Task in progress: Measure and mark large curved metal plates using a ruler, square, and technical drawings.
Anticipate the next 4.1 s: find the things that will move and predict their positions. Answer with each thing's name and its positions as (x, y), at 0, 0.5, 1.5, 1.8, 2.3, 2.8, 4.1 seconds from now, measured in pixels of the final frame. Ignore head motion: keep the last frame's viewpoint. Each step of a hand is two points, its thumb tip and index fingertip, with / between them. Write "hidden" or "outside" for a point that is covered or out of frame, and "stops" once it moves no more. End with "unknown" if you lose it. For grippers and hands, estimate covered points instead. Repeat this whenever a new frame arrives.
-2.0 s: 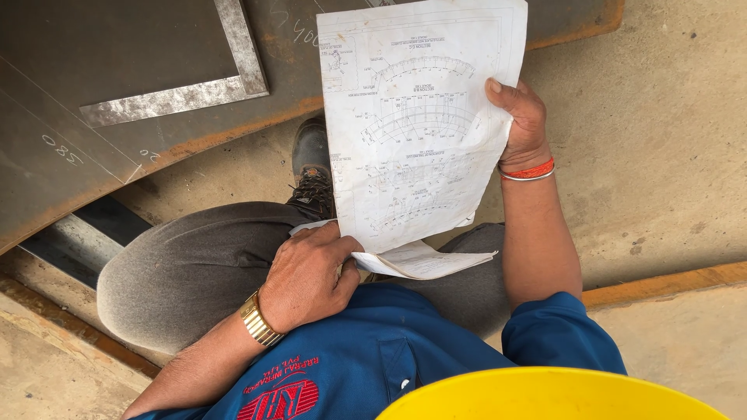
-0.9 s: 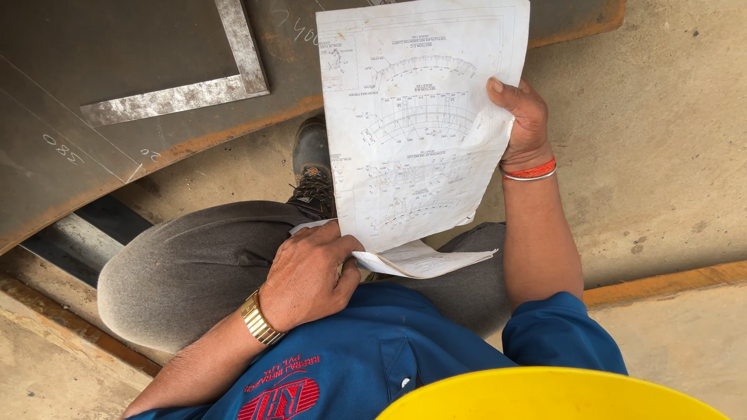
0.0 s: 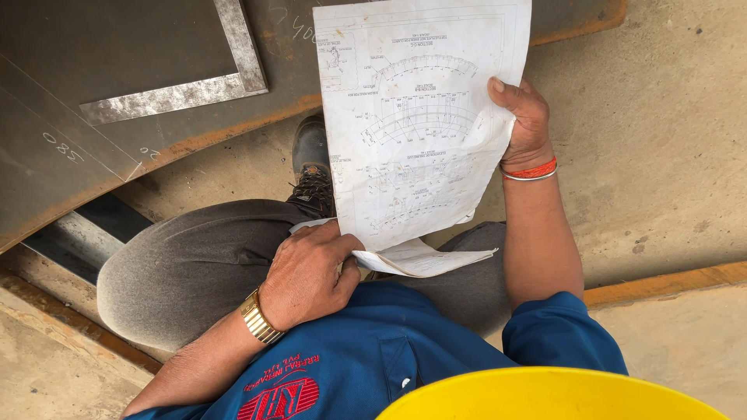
white technical drawing sheets: (417, 132) (417, 132) (417, 133) (417, 133) (418, 134) (430, 119) (413, 134)
right hand: (496, 85)/(469, 55) (496, 84)/(469, 55) (497, 85)/(469, 55) (498, 84)/(470, 54) (498, 86)/(470, 55) (496, 83)/(469, 40) (473, 103)/(450, 60)

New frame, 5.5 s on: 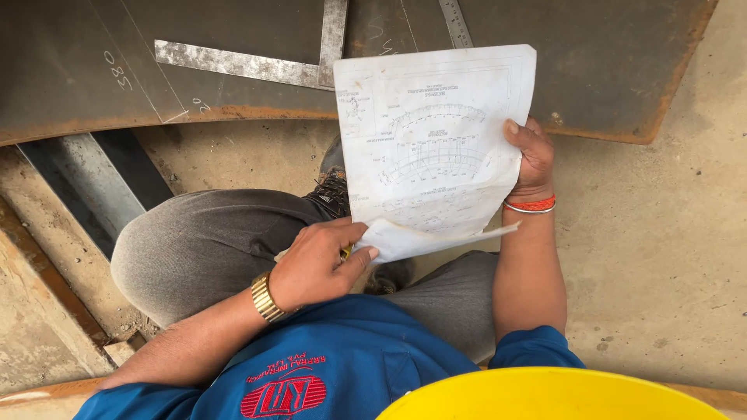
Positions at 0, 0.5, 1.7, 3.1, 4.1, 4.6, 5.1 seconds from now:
white technical drawing sheets: (433, 154) (440, 151) (445, 126) (444, 135) (430, 186) stops
left hand: (369, 254)/(372, 238) (362, 211)/(370, 200) (369, 205)/(372, 195) (369, 205)/(372, 196) (371, 209)/(373, 199) stops
right hand: (515, 124)/(489, 104) (517, 124)/(490, 102) (490, 154)/(484, 101) (488, 153)/(485, 113) (487, 126)/(514, 125) (487, 133)/(516, 129) (488, 135)/(518, 124)

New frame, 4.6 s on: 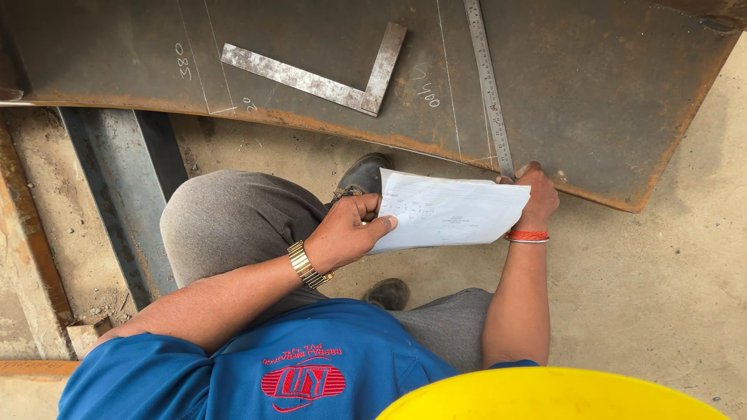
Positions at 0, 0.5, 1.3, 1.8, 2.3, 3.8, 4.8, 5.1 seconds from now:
white technical drawing sheets: (448, 211) (447, 210) (447, 203) (447, 203) (445, 220) (471, 243) stops
long steel ruler: (489, 85) (488, 88) (490, 87) (492, 90) (494, 100) (489, 108) (494, 107) (491, 89)
left hand: (394, 220)/(395, 214) (391, 221)/(392, 216) (391, 224)/(392, 217) (391, 227)/(393, 220) (390, 230)/(393, 223) (400, 269)/(394, 266) stops
right hand: (495, 180)/(521, 181) (496, 182)/(523, 177) (511, 173)/(524, 172) (516, 173)/(521, 175) (495, 175)/(519, 173) (483, 185)/(501, 172) (484, 182)/(502, 173) (478, 184)/(496, 177)

